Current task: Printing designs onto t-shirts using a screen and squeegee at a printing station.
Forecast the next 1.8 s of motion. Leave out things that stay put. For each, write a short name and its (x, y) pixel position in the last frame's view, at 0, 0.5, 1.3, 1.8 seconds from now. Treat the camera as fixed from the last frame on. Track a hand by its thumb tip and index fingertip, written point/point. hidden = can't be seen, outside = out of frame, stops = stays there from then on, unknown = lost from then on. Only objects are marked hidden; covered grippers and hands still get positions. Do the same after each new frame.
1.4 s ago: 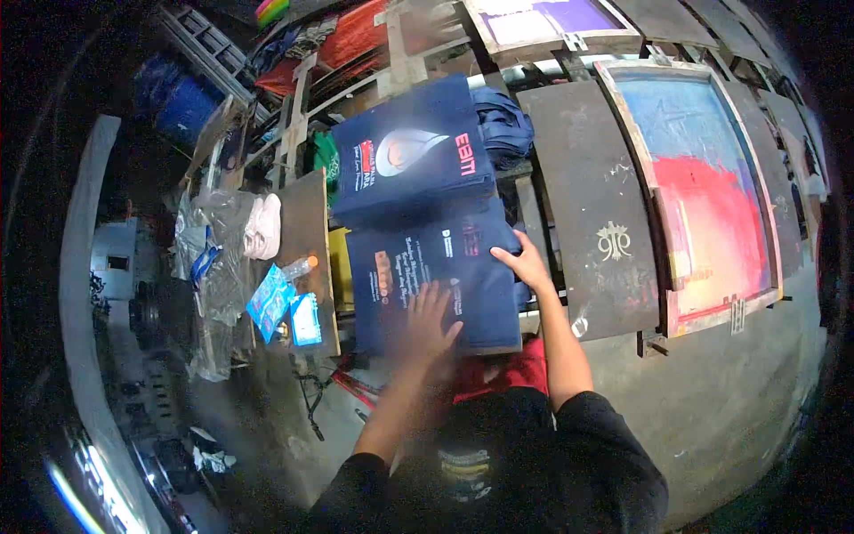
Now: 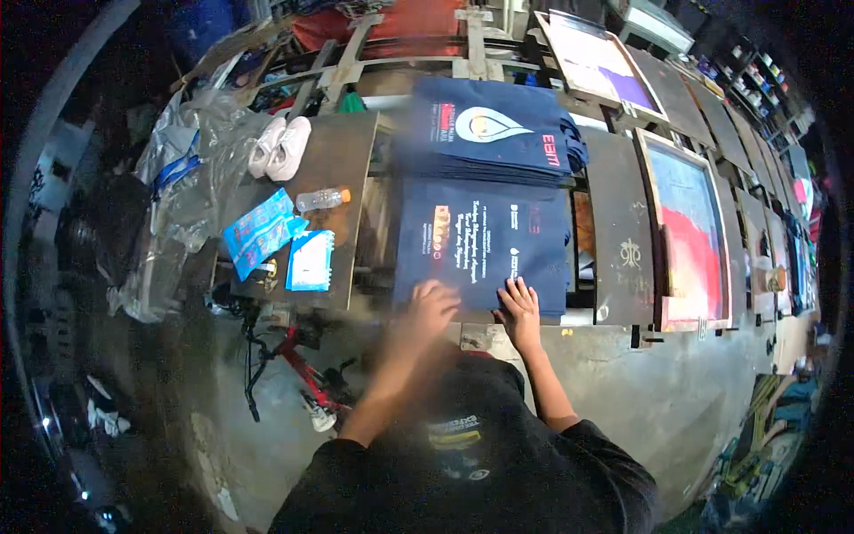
left hand: (455, 312)/(457, 300) (397, 302)/(389, 295) (405, 266)/(405, 258) (400, 282)/(401, 257)
right hand: (499, 313)/(501, 291) (495, 305)/(499, 290) (480, 301)/(492, 289) (457, 272)/(462, 280)

